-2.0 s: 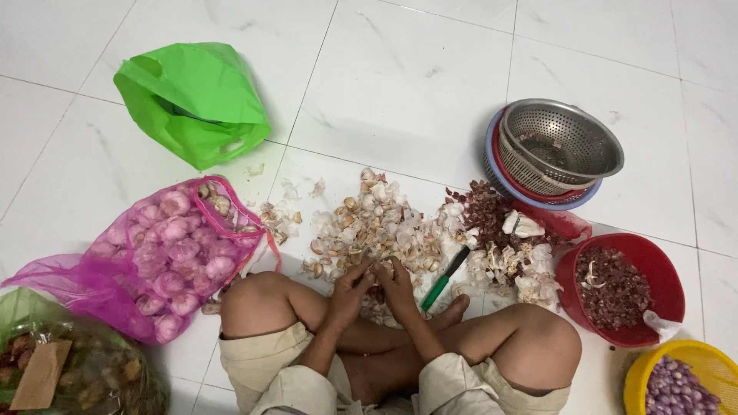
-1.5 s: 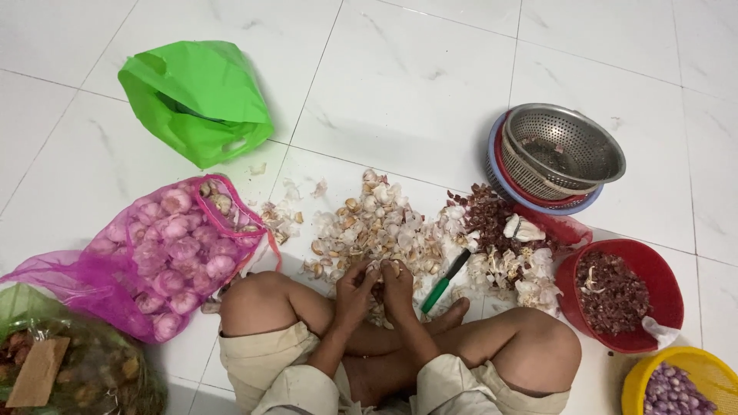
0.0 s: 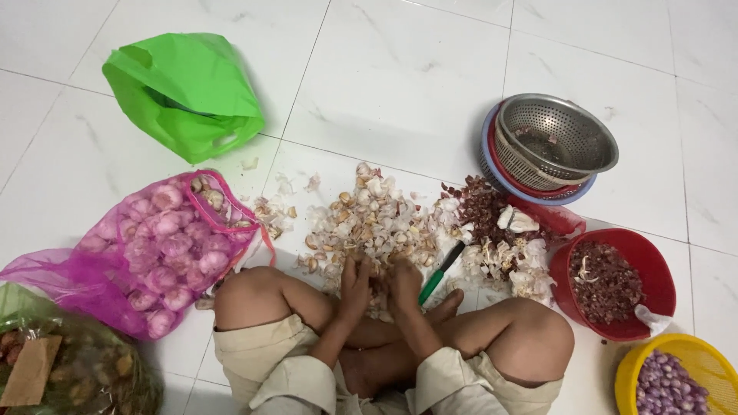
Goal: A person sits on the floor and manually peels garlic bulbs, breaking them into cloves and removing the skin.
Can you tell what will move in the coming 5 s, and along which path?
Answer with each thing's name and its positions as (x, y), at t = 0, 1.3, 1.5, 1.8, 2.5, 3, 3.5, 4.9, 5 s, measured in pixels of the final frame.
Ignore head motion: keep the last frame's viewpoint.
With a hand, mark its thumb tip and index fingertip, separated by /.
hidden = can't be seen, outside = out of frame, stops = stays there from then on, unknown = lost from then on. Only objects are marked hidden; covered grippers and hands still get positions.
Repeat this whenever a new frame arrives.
green-handled knife: (441, 273) (445, 281) (453, 285) (455, 280) (413, 308) (373, 314) (388, 319) (418, 292) (410, 295)
garlic bulb: hidden (237, 213) (267, 235) (328, 265) (356, 279) (356, 284) (358, 280) (373, 273) (374, 276)
left hand: (366, 257)/(372, 263) (246, 225)/(228, 204) (284, 247)/(270, 219) (339, 271)/(332, 256) (356, 278)/(357, 255) (334, 267)/(360, 266) (345, 269)/(358, 269) (372, 269)/(367, 257) (366, 269)/(367, 261)
right hand: (399, 257)/(389, 260) (441, 272)/(459, 271) (447, 276)/(464, 275) (463, 268)/(461, 254) (402, 292)/(402, 291) (367, 313)/(367, 278) (368, 304)/(363, 274) (420, 257)/(404, 254) (403, 264)/(391, 263)

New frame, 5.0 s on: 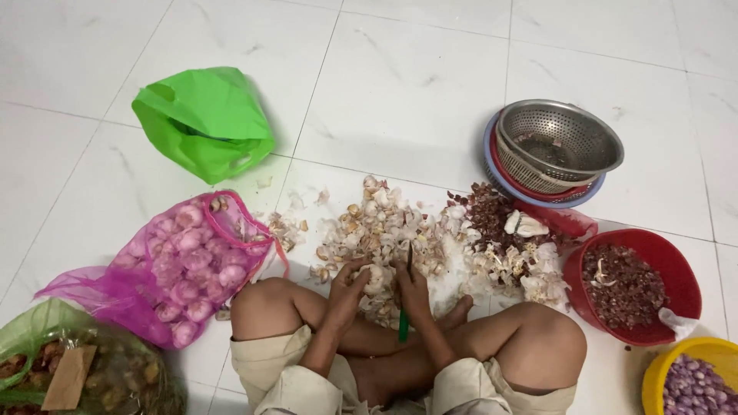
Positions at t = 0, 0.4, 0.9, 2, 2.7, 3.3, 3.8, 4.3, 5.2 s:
green-handled knife: (407, 294) (385, 297) (387, 293) (395, 291) (391, 294) (392, 295) (392, 294) (395, 289) (397, 299)
left hand: (365, 271)/(367, 263) (362, 269)/(363, 265) (362, 262)/(346, 264) (365, 267)/(366, 263) (366, 270)/(374, 270) (369, 272)/(376, 264) (365, 269)/(378, 267) (374, 264)/(382, 264) (360, 263)/(365, 257)
right hand: (400, 264)/(390, 265) (371, 278)/(369, 273) (387, 263)/(379, 281) (397, 261)/(390, 277) (383, 265)/(378, 269) (379, 266)/(381, 276) (389, 270)/(384, 268) (394, 262)/(388, 257) (383, 266)/(396, 258)

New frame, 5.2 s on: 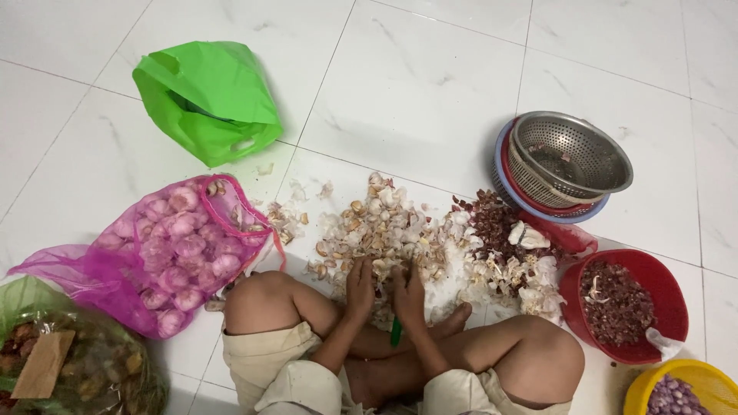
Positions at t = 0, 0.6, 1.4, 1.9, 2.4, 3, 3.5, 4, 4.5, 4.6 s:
green-handled knife: (402, 300) (395, 294) (416, 294) (505, 292) (485, 283) (469, 286) (420, 308) (416, 307) (425, 296) (411, 304)
garlic bulb: hidden hidden hidden hidden hidden (266, 232) (390, 288) (394, 289) (384, 271) (391, 274)
left hand: (365, 260)/(369, 253) (381, 263)/(385, 267) (366, 254)/(368, 259) (374, 259)/(370, 249) (270, 237)/(261, 235) (259, 226)/(258, 228) (379, 267)/(369, 271) (382, 266)/(388, 284) (377, 256)/(371, 254) (390, 254)/(367, 253)
right hand: (393, 265)/(404, 257) (391, 279)/(390, 288) (420, 275)/(414, 288) (532, 274)/(523, 271) (493, 261)/(490, 256) (475, 260)/(471, 255) (392, 283)/(397, 276) (410, 280)/(395, 278) (431, 262)/(419, 253) (409, 272)/(399, 262)

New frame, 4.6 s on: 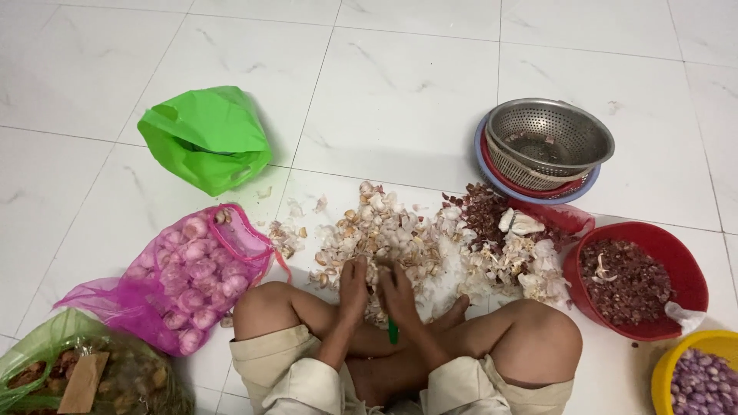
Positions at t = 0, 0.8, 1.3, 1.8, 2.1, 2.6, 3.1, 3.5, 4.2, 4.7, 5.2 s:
green-handled knife: (391, 300) (401, 287) (385, 294) (384, 294) (383, 292) (381, 293) (387, 289) (381, 291) (382, 288) (385, 285) (449, 276)
garlic bulb: (370, 274) (368, 268) (368, 270) (369, 269) (371, 273) (367, 272) (368, 262) (371, 258) (369, 262) (373, 262) hidden
left hand: (365, 255)/(351, 258) (358, 249)/(359, 255) (360, 253)/(350, 252) (364, 253)/(370, 258) (360, 256)/(366, 263) (354, 255)/(365, 266) (357, 247)/(363, 262) (364, 248)/(367, 265) (363, 250)/(366, 257) (361, 253)/(368, 267) (376, 260)/(373, 256)
right hand: (384, 268)/(377, 261) (403, 262)/(397, 254) (381, 263)/(374, 262) (376, 260)/(368, 270) (384, 262)/(373, 276) (379, 265)/(370, 273) (377, 256)/(375, 252) (379, 256)/(372, 265) (374, 256)/(369, 256) (376, 262)/(376, 273) (474, 248)/(468, 254)

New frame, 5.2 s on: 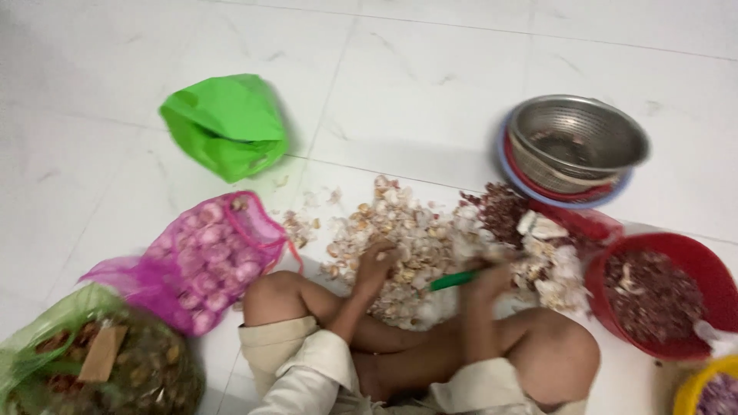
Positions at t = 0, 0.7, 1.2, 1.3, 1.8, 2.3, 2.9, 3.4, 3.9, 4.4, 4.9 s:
green-handled knife: (473, 274) (482, 271) (463, 265) (460, 265) (455, 267) (460, 272) (452, 272) (452, 274) (447, 276) (432, 273) (424, 302)
pink mesh bag of garlic: (198, 263) (187, 264) (184, 268) (188, 269) (204, 259) (272, 236) (288, 238) (244, 178) (271, 206) stops
garlic bulb: hidden hidden hidden hidden hidden hidden hidden hidden hidden (393, 216) (395, 256)
left hand: (397, 253)/(394, 249) (244, 249)/(243, 250) (182, 254)/(162, 261) (191, 261)/(167, 265) (186, 233)/(189, 231) (233, 194)/(238, 199) (223, 236)/(234, 241) (157, 149)/(168, 162) (375, 215)/(377, 209) (399, 228)/(390, 207) (389, 252)/(385, 239)
right hand: (502, 247)/(494, 253) (497, 245)/(489, 239) (470, 239)/(466, 232) (465, 237)/(462, 233) (462, 242)/(457, 237) (469, 243)/(466, 242) (458, 244)/(454, 240) (459, 246)/(455, 240) (477, 249)/(452, 236) (451, 243)/(435, 230) (420, 271)/(417, 246)

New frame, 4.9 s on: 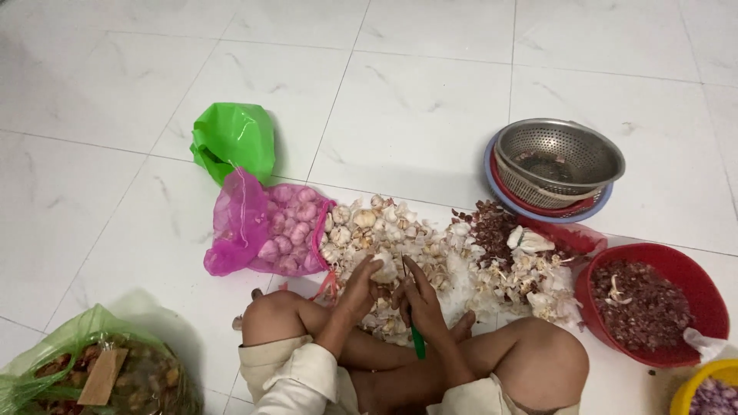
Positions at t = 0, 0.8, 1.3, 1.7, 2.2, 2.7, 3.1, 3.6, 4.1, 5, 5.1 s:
green-handled knife: (412, 309) (411, 311) (402, 329) (397, 320) (397, 319) (391, 310) (391, 301) (399, 317) (444, 302) (383, 313) (382, 312)
garlic bulb: (384, 269) (399, 269) (379, 283) (373, 283) (373, 281) (371, 281) (376, 274) (386, 269) (381, 278) (371, 286) (370, 285)
left hand: (378, 264)/(375, 254) (396, 243)/(408, 258) (372, 257)/(383, 255) (371, 263)/(378, 252) (367, 262)/(371, 267) (361, 268)/(374, 276) (367, 268)/(375, 268) (390, 264)/(390, 256) (357, 257)/(378, 258) (365, 281)/(369, 276) (363, 281)/(368, 278)
right hand: (407, 279)/(404, 257) (409, 289)/(416, 260) (396, 298)/(388, 271) (388, 294)/(383, 269) (386, 293)/(382, 271) (379, 298)/(380, 271) (386, 285)/(387, 266) (402, 278)/(402, 267) (480, 269)/(460, 273) (378, 283)/(377, 283) (377, 282)/(375, 285)

